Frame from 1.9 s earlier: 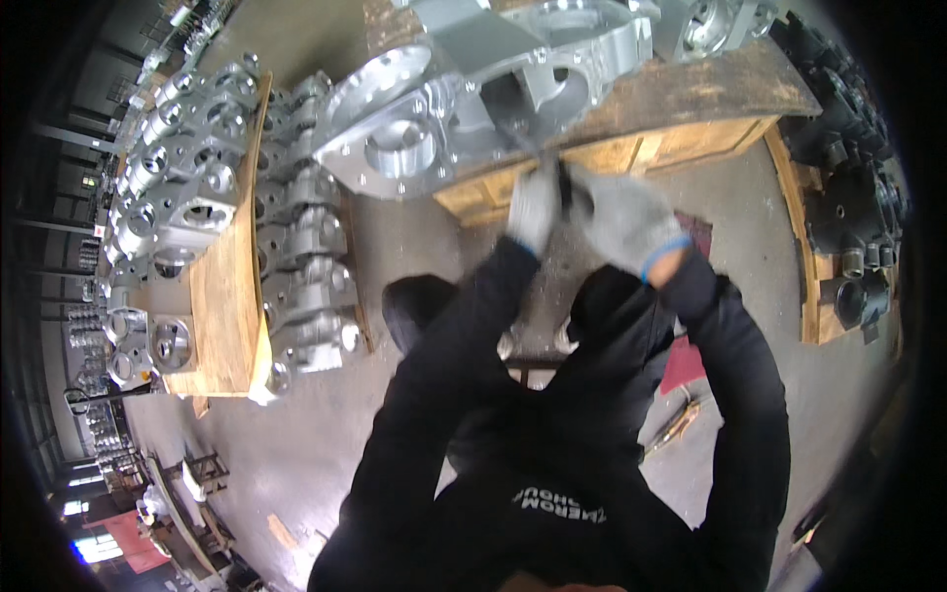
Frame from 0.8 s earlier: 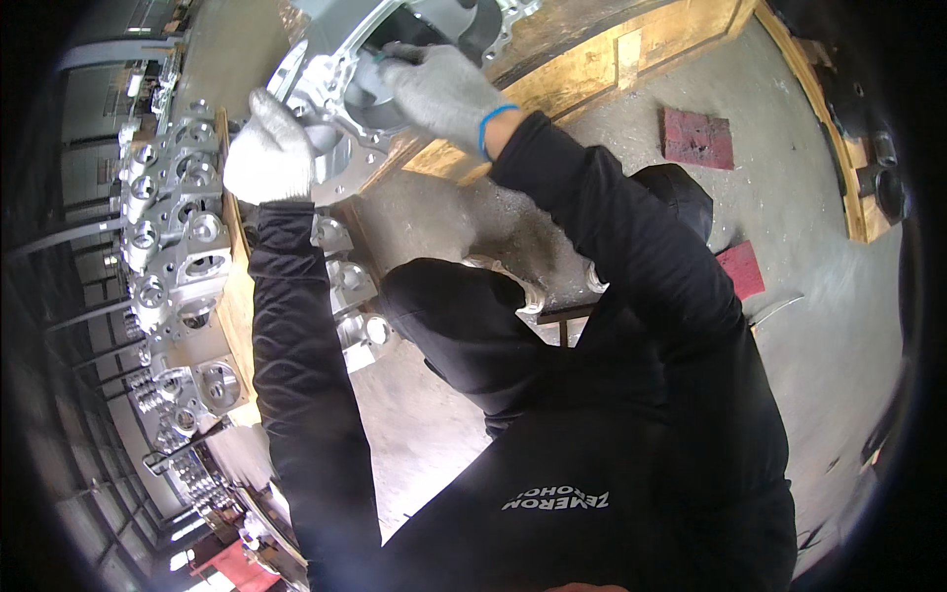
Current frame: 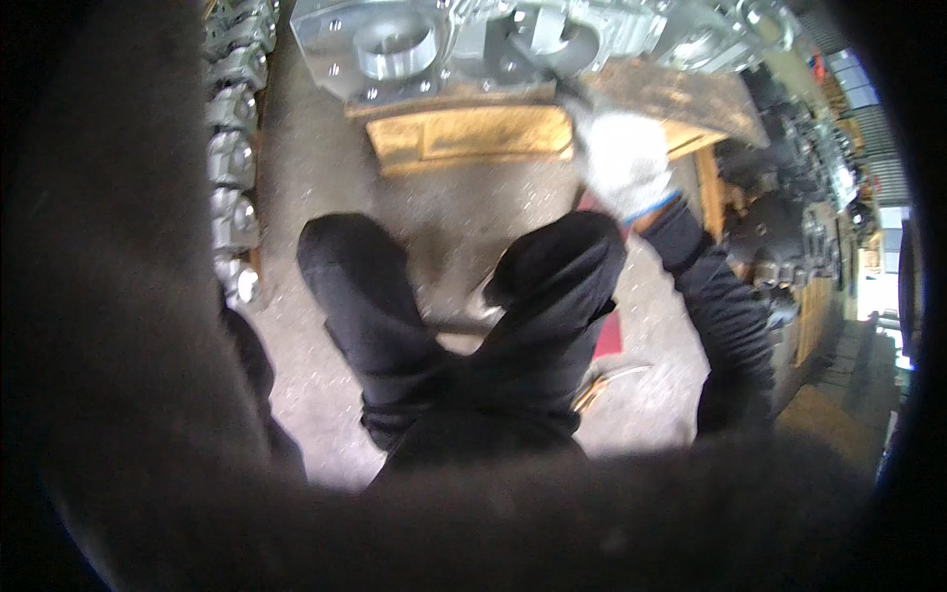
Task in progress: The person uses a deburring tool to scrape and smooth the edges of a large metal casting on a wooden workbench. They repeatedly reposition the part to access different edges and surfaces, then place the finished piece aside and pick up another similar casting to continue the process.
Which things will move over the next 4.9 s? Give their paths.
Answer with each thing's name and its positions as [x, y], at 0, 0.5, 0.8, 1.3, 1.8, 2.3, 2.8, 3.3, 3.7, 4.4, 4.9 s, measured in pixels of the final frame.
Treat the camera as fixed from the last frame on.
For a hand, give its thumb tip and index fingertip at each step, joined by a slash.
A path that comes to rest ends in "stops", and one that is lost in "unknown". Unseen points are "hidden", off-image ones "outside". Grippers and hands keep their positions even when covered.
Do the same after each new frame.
metal file with black and green handle: [562, 89] [598, 153] [622, 122] [623, 107] [624, 100] [586, 78] [573, 79] [575, 82] [563, 76] [574, 98] [560, 68]
left hand: [464, 59]/[450, 11] [470, 119]/[456, 91] [449, 65]/[430, 48] outside outside outside outside/[438, 2] outside/[432, 2] [475, 3]/outside [475, 8]/[422, 8] [457, 3]/[410, 9]
right hand: [583, 124]/[569, 92] [600, 182]/[607, 142] [625, 174]/[632, 147] [634, 155]/[636, 131] [646, 152]/[653, 130] [592, 82]/[578, 70] [568, 91]/[570, 60] [560, 111]/[573, 77] [560, 111]/[567, 87] [567, 109]/[570, 94] [551, 110]/[556, 87]

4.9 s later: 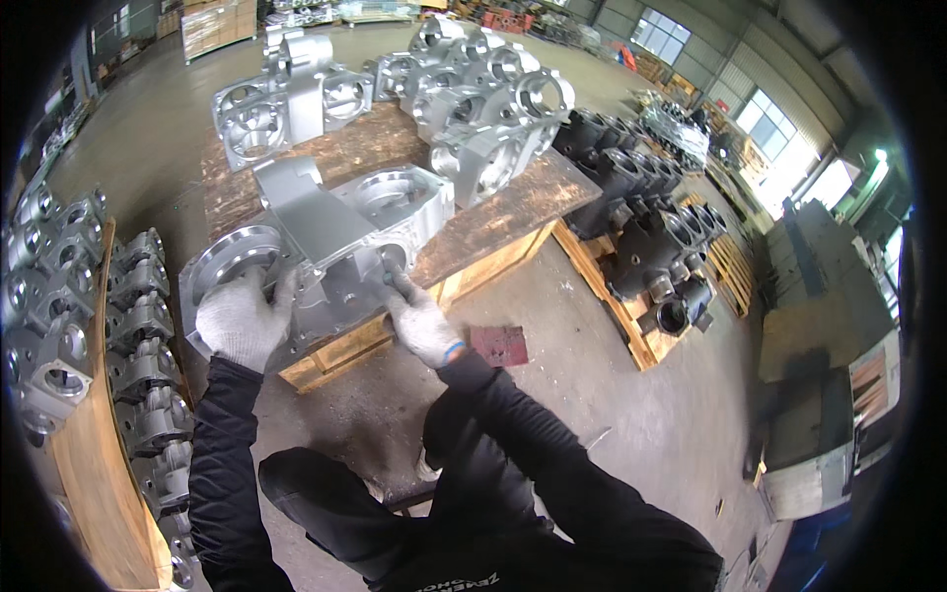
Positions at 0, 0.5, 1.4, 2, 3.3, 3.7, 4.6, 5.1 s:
metal file with black and green handle: [388, 272] [393, 292] [389, 276] [394, 270] [392, 281] [409, 294] [392, 279] [403, 291]
left hand: [290, 270]/[261, 280] [293, 272]/[266, 271] [306, 263]/[274, 275] [308, 263]/[276, 264] [415, 287]/[397, 281] [415, 289]/[394, 308] [412, 282]/[409, 303] [355, 275]/[321, 252]
right hand: [394, 315]/[392, 287] [411, 305]/[406, 281] [392, 306]/[390, 283] [400, 303]/[401, 277] [423, 292]/[412, 297] [418, 298]/[395, 297] [426, 290]/[396, 285] [405, 278]/[408, 287]

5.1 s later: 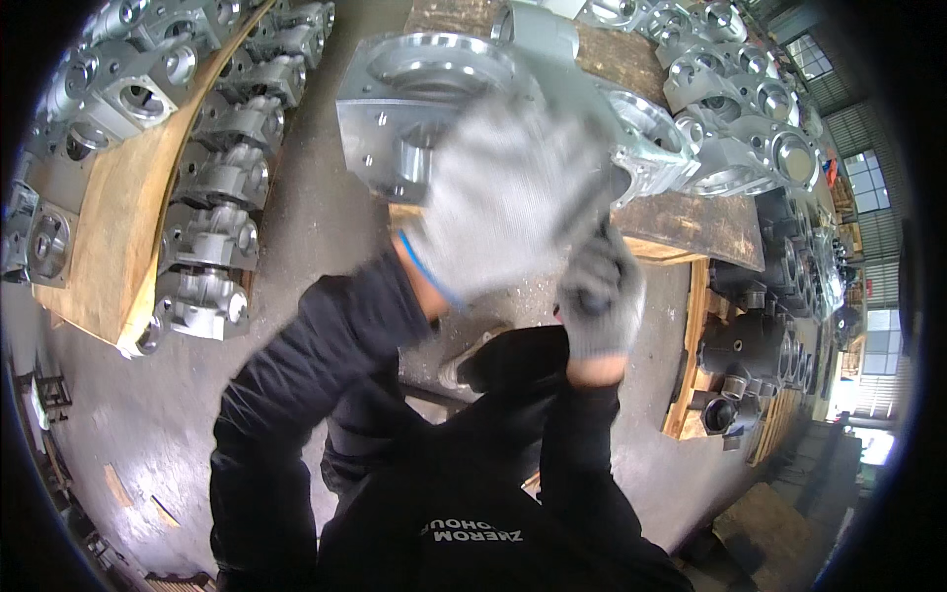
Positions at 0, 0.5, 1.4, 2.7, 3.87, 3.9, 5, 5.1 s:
metal file with black and green handle: [604, 225] [606, 204] [611, 207] [624, 224] [586, 250] [583, 247] [517, 262] [489, 261]
left hand: [596, 179]/[576, 126] [539, 117]/[505, 89] [532, 104]/[500, 54] [525, 101]/[477, 26] [542, 130]/[510, 117] [548, 127]/[516, 111] [529, 123]/[500, 82] [522, 122]/[490, 77]
right hand: [613, 214]/[614, 227] [614, 200]/[605, 212] [608, 213]/[596, 232] [626, 231]/[610, 227] [590, 232]/[571, 258] [589, 234]/[570, 260] [510, 319]/[521, 278] [494, 306]/[492, 267]

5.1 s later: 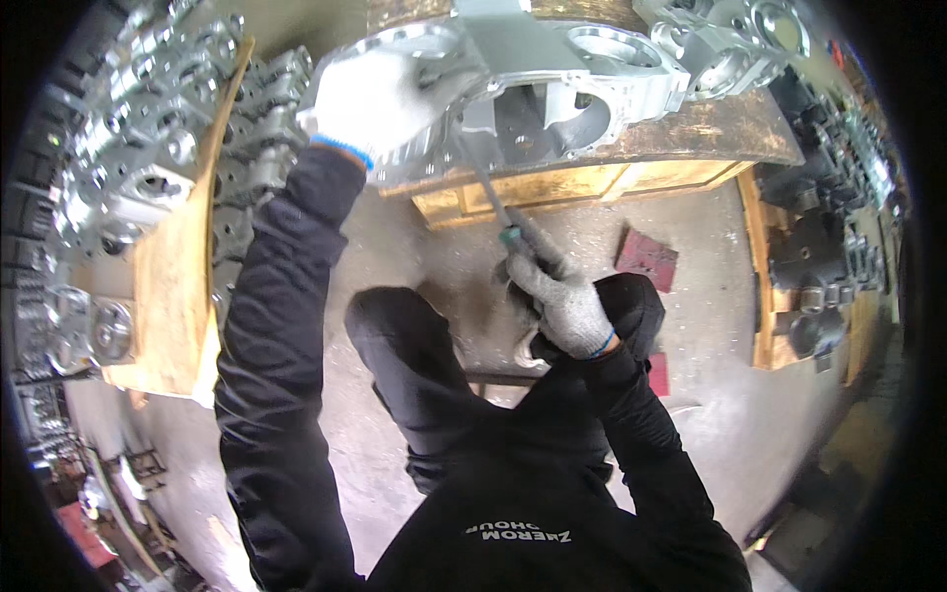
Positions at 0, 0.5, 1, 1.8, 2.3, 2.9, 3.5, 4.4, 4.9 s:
metal file with black and green handle: [503, 222] [473, 144] [505, 166] [501, 167] [488, 164] [489, 161] [502, 172] [499, 174] [504, 166]
left hand: [476, 82]/[438, 55] [431, 84]/[393, 80] [423, 82]/[389, 82] [460, 81]/[430, 73] [464, 85]/[440, 69] [464, 90]/[426, 72] [462, 87]/[426, 74] [460, 88]/[421, 77] [445, 87]/[403, 90]
right hand: [520, 264]/[511, 227] [491, 148]/[459, 136] [503, 168]/[487, 172] [514, 190]/[504, 169] [506, 191]/[498, 188] [492, 183]/[484, 177] [498, 180]/[491, 176] [512, 201]/[500, 171] [512, 182]/[506, 173]

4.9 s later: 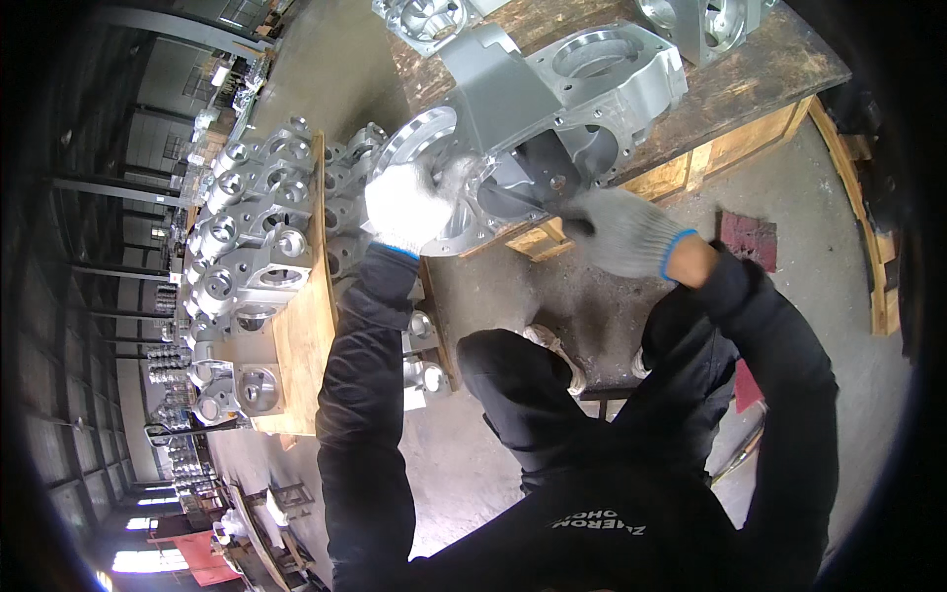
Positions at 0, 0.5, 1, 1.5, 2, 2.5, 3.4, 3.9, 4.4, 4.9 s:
metal file with black and green handle: [545, 210] [516, 203] [490, 185] [501, 216] [515, 191] [491, 170] [521, 194] [532, 221] [536, 220] [521, 195]
left hand: [466, 162]/[439, 171] [447, 167]/[428, 173] [437, 162]/[422, 167] [428, 165]/[417, 171] [426, 163]/[415, 172] [422, 163]/[412, 180] [515, 207]/[543, 214] [525, 206]/[551, 213] [539, 209]/[572, 219] [528, 198]/[562, 206]
right hand: [552, 225]/[550, 214] [543, 220]/[532, 210] [510, 213]/[501, 225] [501, 219]/[485, 232] [515, 208]/[518, 197] [507, 191]/[509, 192] [543, 205]/[538, 209] [543, 223]/[540, 212] [553, 223]/[546, 217] [548, 205]/[542, 203]

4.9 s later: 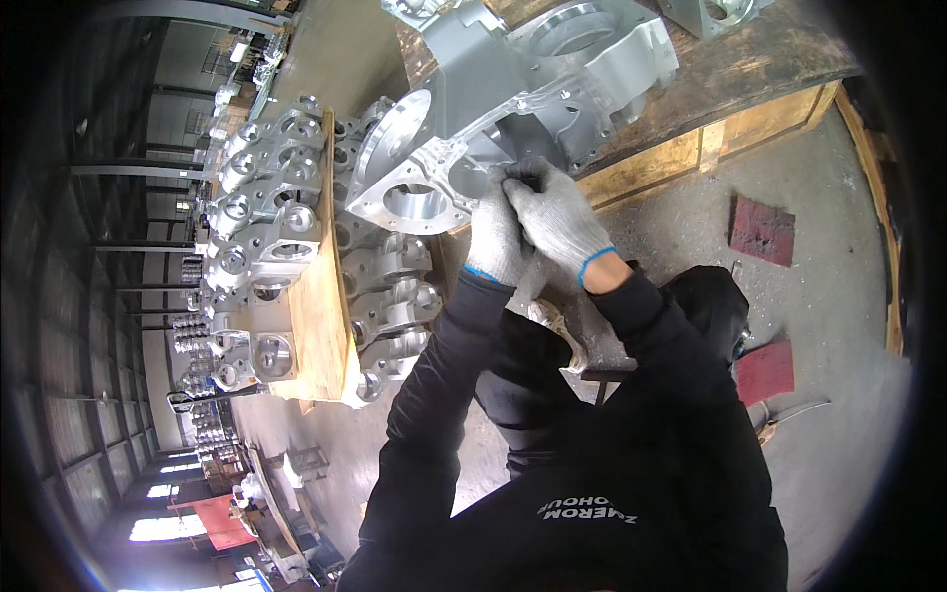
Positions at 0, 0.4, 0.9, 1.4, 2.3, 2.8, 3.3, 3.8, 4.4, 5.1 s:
metal file with black and green handle: [500, 178] [530, 206] [504, 175] [522, 188] [511, 203] [528, 195] [489, 201] [463, 172] [501, 144] [516, 144]
left hand: [507, 180]/[545, 188] [521, 189]/[555, 204] [503, 173]/[546, 180] [523, 185]/[567, 209] [429, 184]/[420, 175] [393, 136]/[399, 159] [360, 137]/[356, 153] [362, 140]/[361, 151] [381, 131]/[381, 157] [382, 131]/[385, 156]
right hand: [524, 188]/[523, 185] [545, 207]/[544, 204] [521, 187]/[520, 181] [550, 204]/[545, 200] [527, 224]/[519, 201] [516, 205]/[519, 198] [490, 216]/[479, 221] [472, 216]/[457, 225] [522, 161]/[513, 170] [531, 143]/[532, 162]

